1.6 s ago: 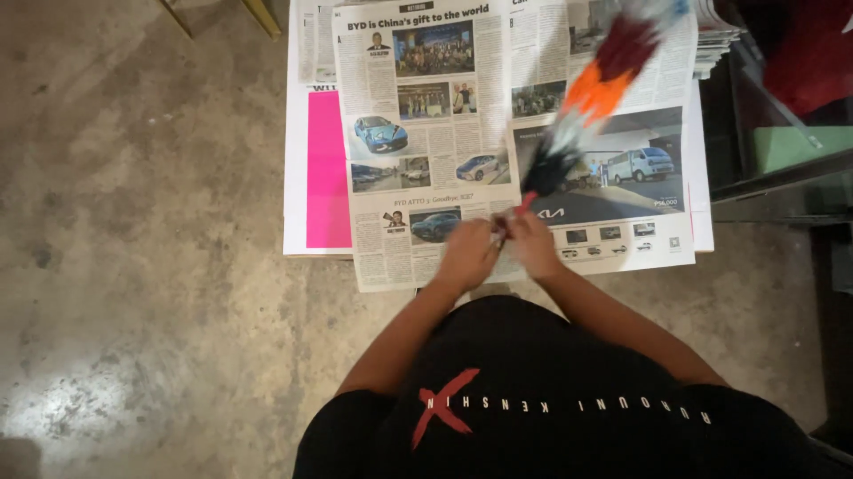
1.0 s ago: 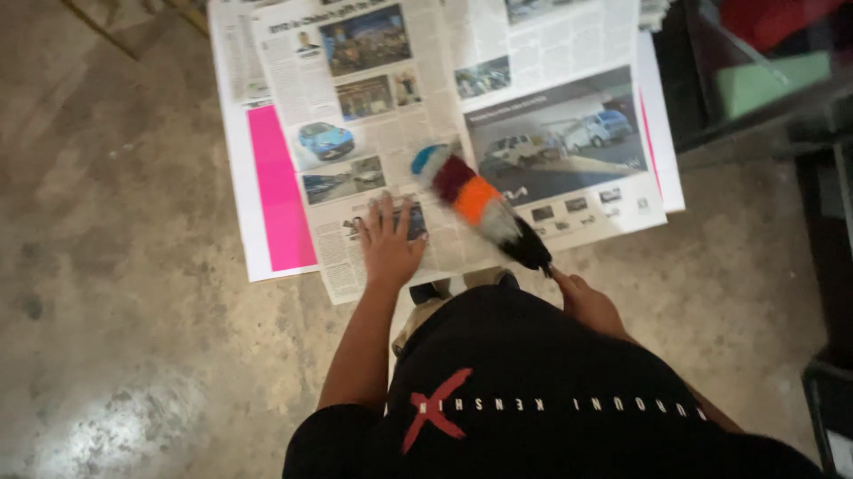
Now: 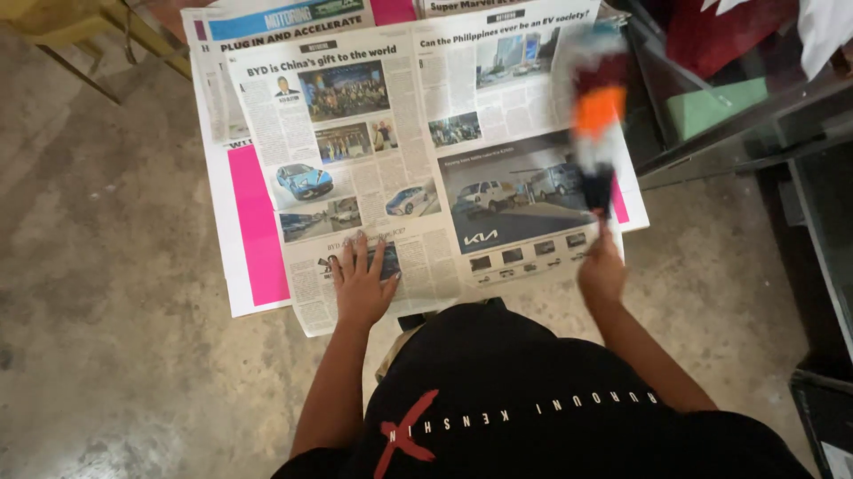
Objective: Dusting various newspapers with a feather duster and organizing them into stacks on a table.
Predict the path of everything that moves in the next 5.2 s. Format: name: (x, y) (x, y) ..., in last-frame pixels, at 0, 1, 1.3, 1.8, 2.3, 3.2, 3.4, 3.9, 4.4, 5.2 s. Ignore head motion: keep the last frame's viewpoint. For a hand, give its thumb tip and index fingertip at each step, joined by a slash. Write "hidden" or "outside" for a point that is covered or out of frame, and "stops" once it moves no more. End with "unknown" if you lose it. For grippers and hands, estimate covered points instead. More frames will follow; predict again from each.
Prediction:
multicolored feather duster: (598, 144) (575, 104) (391, 173) (214, 215) (235, 213) (235, 213) (235, 213) (235, 213) (227, 217) (361, 195)
"Presidential Support" newspaper: (433, 157) (433, 157) (433, 157) (433, 157) (439, 158) (379, 157) (386, 163) (367, 188) (433, 209) (460, 187)
left hand: (397, 275)/(381, 241) (394, 272)/(377, 236) (441, 240)/(444, 230) (260, 272)/(253, 271) (405, 282)/(391, 250) (419, 297)/(392, 295) (409, 282)/(410, 283) (349, 304)/(345, 291) (301, 318)/(273, 314) (367, 310)/(362, 307)
right hand: (599, 247)/(606, 218) (588, 202)/(591, 180) (460, 250)/(452, 210) (610, 237)/(647, 228) (607, 204)/(597, 183) (394, 237)/(380, 224) (454, 197)/(448, 167) (459, 186)/(458, 203) (510, 191)/(509, 183) (539, 224)/(537, 216)

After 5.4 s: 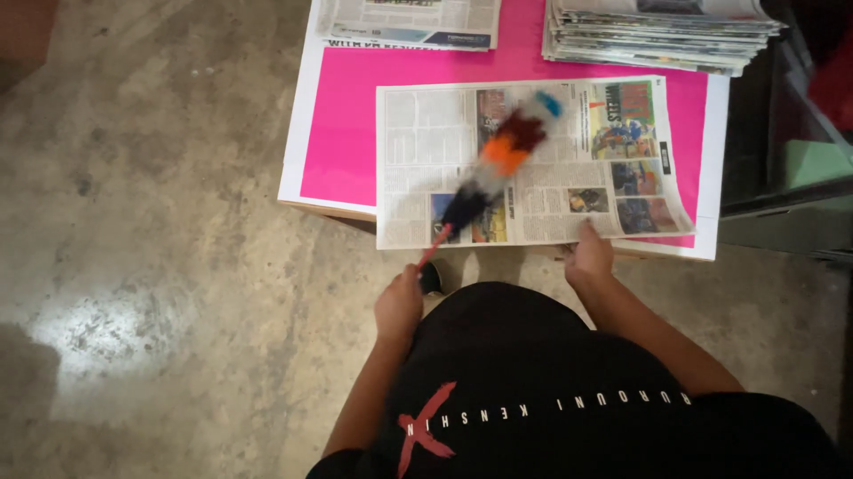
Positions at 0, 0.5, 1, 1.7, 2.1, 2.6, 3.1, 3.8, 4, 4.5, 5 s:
multicolored feather duster: (486, 180) (472, 173) (390, 110) (622, 144) (613, 168) (601, 177) (700, 160) (699, 174) (692, 165) (691, 108) (691, 108)
"Presidential Support" newspaper: (528, 162) (524, 159) (544, 161) (529, 159) (529, 159) (529, 159) (530, 163) (562, 159) (536, 164) (514, 124) (474, 126)
left hand: (415, 277)/(414, 276) (398, 283)/(396, 283) (380, 255)/(375, 243) (458, 229)/(446, 187) (454, 223)/(440, 185) (453, 225)/(442, 183) (392, 231)/(388, 233) (584, 267)/(610, 209) (495, 266)/(503, 199) (427, 182)/(424, 155) (410, 167)/(406, 177)
right hand: (591, 221)/(590, 214) (580, 224)/(575, 226) (601, 245)/(592, 249) (604, 253)/(617, 226) (626, 279)/(631, 240) (616, 282)/(618, 256) (691, 265)/(702, 239) (668, 279)/(691, 249) (644, 270)/(647, 253) (567, 208)/(571, 199) (520, 169)/(515, 177)

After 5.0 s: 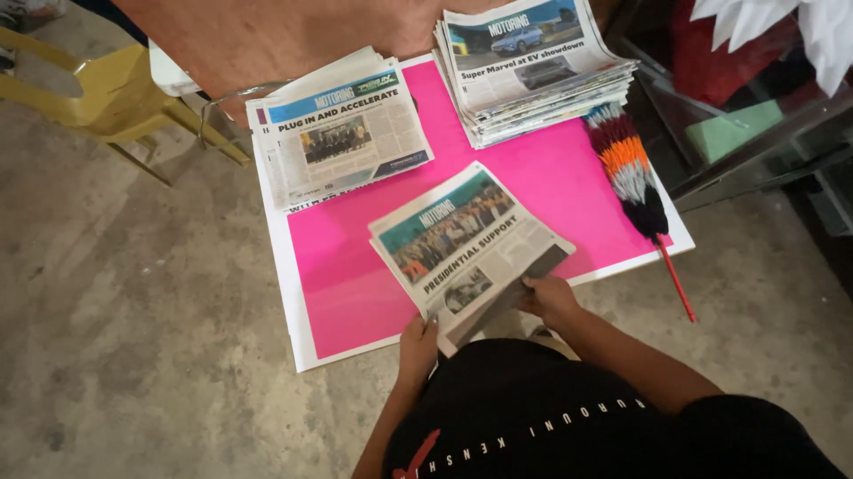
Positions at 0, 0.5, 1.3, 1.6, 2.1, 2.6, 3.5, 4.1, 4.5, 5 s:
multicolored feather duster: (634, 184) (634, 184) (634, 184) (634, 184) (634, 184) (634, 184) (670, 178) (552, 249) (491, 287) (589, 213)
"Presidential Support" newspaper: (471, 255) (513, 118) (595, 98) stops
"Plug In and Accelerate" newspaper: (346, 133) (346, 133) (346, 133) (346, 133) (364, 131) (448, 234) (511, 229) stops
left hand: (432, 317)/(430, 326) (442, 292)/(419, 276) (465, 294)/(432, 268) (463, 293)/(431, 266) (461, 298)/(426, 269) (438, 306)/(389, 296) (470, 336)/(477, 306) (476, 346)/(479, 313) (483, 347)/(487, 315) (514, 335)/(498, 313)
right hand: (525, 276)/(524, 282) (563, 154)/(558, 153) (502, 153)/(505, 155) (422, 163)/(402, 143) (423, 153)/(424, 155) (523, 259)/(522, 256) (672, 244)/(687, 239) (606, 308)/(602, 294) (566, 318)/(556, 309) (625, 269)/(628, 261)

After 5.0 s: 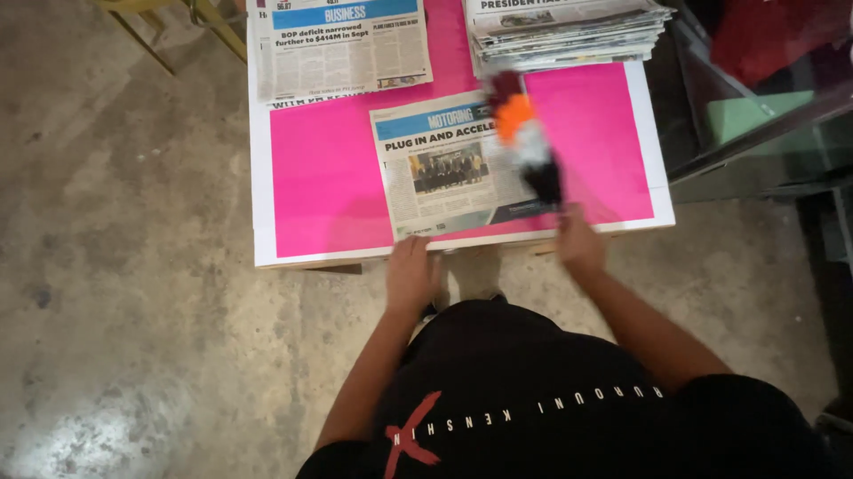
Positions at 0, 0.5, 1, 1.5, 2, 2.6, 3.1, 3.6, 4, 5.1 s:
multicolored feather duster: (529, 146) (300, 212) (297, 207) (297, 207) (288, 207) (444, 163) (517, 159) (582, 145) (520, 166) (294, 215)
"Plug In and Accelerate" newspaper: (461, 165) (461, 165) (487, 183) (491, 194) (489, 152) stops
left hand: (437, 262)/(426, 239) (337, 253)/(319, 250) (421, 269)/(422, 224) (376, 217)/(387, 207) (311, 280)/(270, 291) (424, 253)/(422, 238) (444, 259)/(446, 225) (441, 258)/(445, 225) (441, 258)/(444, 223) (331, 249)/(295, 243)
right hand: (563, 218)/(570, 213) (494, 230)/(494, 189) (552, 251)/(540, 241) (588, 194)/(585, 186) (569, 145)/(572, 140) (434, 231)/(433, 234) (550, 229)/(555, 224) (599, 215)/(603, 208) (562, 225)/(562, 219) (541, 221)/(541, 194)

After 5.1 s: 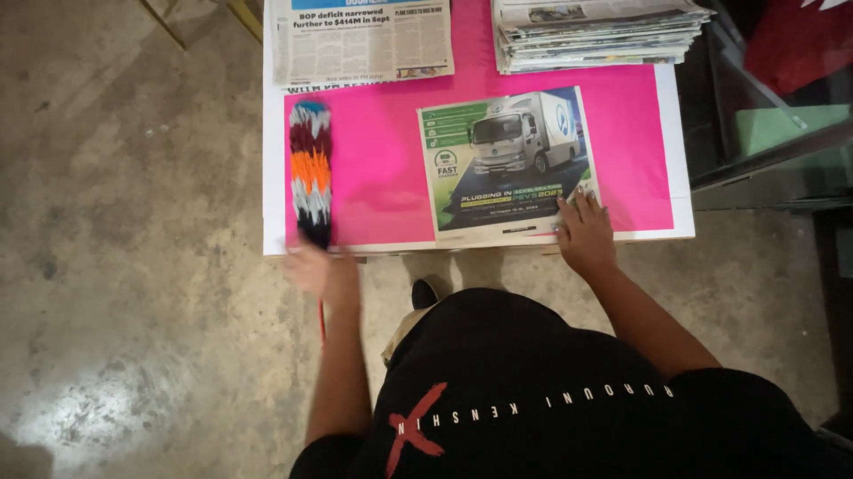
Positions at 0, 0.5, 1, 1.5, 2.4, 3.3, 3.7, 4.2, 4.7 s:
multicolored feather duster: (312, 202) (312, 202) (312, 202) (312, 202) (312, 202) (312, 202) (312, 202) (312, 202) (277, 205)
"Plug In and Accelerate" newspaper: (508, 162) (505, 179) (504, 192) (551, 71) (524, 89) (503, 123) (435, 125) (476, 104) (445, 114)
left hand: (344, 243)/(309, 235) (441, 219)/(421, 210) (447, 249)/(447, 226) (440, 169)/(457, 118) (446, 214)/(445, 184) (425, 208)/(427, 183) (352, 208)/(353, 195) (337, 247)/(305, 249) (317, 273)/(306, 269)
right hand: (560, 227)/(562, 199) (551, 246)/(556, 217) (593, 235)/(602, 254) (679, 126)/(680, 127) (616, 197)/(628, 198) (570, 173)/(596, 144) (587, 170)/(586, 167) (636, 176)/(641, 176) (550, 214)/(548, 192)

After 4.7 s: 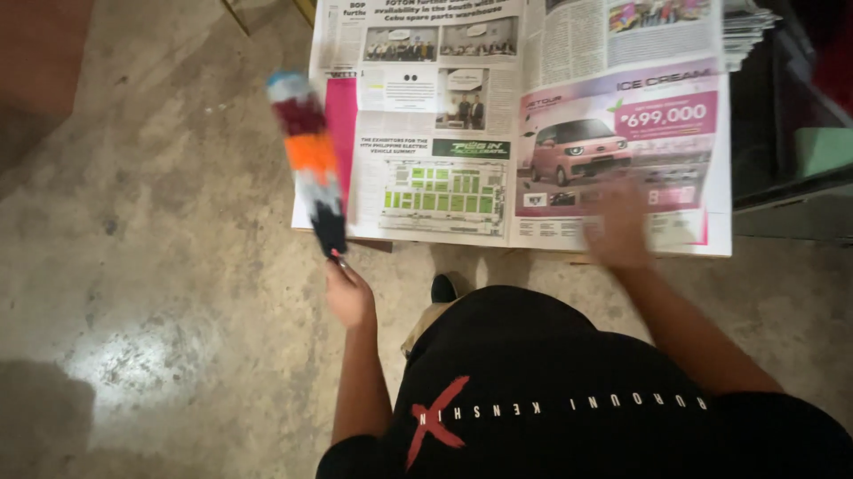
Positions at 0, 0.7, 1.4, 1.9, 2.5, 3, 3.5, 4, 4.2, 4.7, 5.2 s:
multicolored feather duster: (320, 190) (380, 167) (416, 104) (329, 77) (512, 178) (674, 171) (591, 156) (683, 136) (579, 170) (608, 172) (731, 139)
"Plug In and Accelerate" newspaper: (520, 113) (520, 113) (520, 113) (520, 113) (520, 113) (520, 107) (513, 136) (516, 161) (509, 166) stops
left hand: (345, 263)/(334, 258) (354, 247)/(345, 230) (379, 184)/(371, 164) (361, 179)/(360, 171) (488, 260)/(501, 228) (495, 271)/(518, 237) (532, 254)/(531, 210) (518, 257)/(528, 227) (519, 249)/(524, 223) (517, 244)/(524, 220) (523, 250)/(518, 220)
right hand: (583, 220)/(584, 197) (526, 254)/(522, 227) (525, 255)/(520, 237) (497, 235)/(497, 218) (549, 274)/(557, 248) (654, 277)/(662, 264) (630, 248)/(622, 219) (698, 237)/(698, 207) (649, 241)/(632, 212) (671, 239)/(653, 214) (727, 245)/(735, 199)

